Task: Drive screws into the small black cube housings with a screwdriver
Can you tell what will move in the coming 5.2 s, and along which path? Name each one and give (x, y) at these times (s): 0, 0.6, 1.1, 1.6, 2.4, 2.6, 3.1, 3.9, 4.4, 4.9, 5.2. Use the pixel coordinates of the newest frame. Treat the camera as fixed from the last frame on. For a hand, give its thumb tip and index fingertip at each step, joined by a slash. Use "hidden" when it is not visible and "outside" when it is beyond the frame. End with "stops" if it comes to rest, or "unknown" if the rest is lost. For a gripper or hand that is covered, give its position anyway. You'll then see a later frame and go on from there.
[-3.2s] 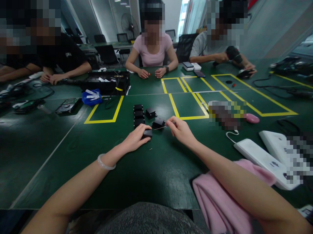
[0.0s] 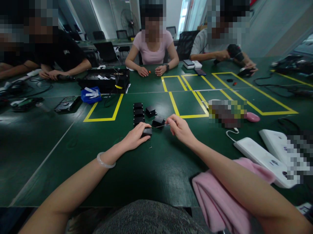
right hand: (167, 119)/(167, 124) (167, 120)/(166, 121) (168, 119)/(166, 120) (167, 119)/(167, 123) (167, 119)/(165, 122) (167, 120)/(165, 117) (167, 119)/(165, 122) (167, 119)/(166, 122) (167, 120)/(166, 121) (167, 120)/(168, 120) (166, 120)/(169, 123)

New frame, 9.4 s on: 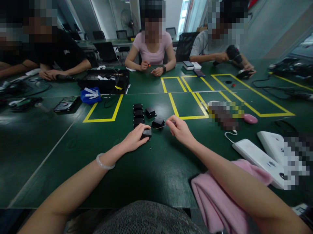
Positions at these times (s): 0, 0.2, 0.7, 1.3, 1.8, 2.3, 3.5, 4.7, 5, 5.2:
small screwdriver: (165, 126) (165, 125) (165, 125) (166, 125) (165, 124) (165, 124) (162, 121) stops
right hand: (166, 121)/(167, 124) (167, 121)/(167, 121) (167, 121)/(167, 122) (167, 121)/(167, 122) (166, 121)/(167, 122) (167, 120)/(167, 121) (162, 115)/(162, 116) (163, 115)/(161, 116) stops

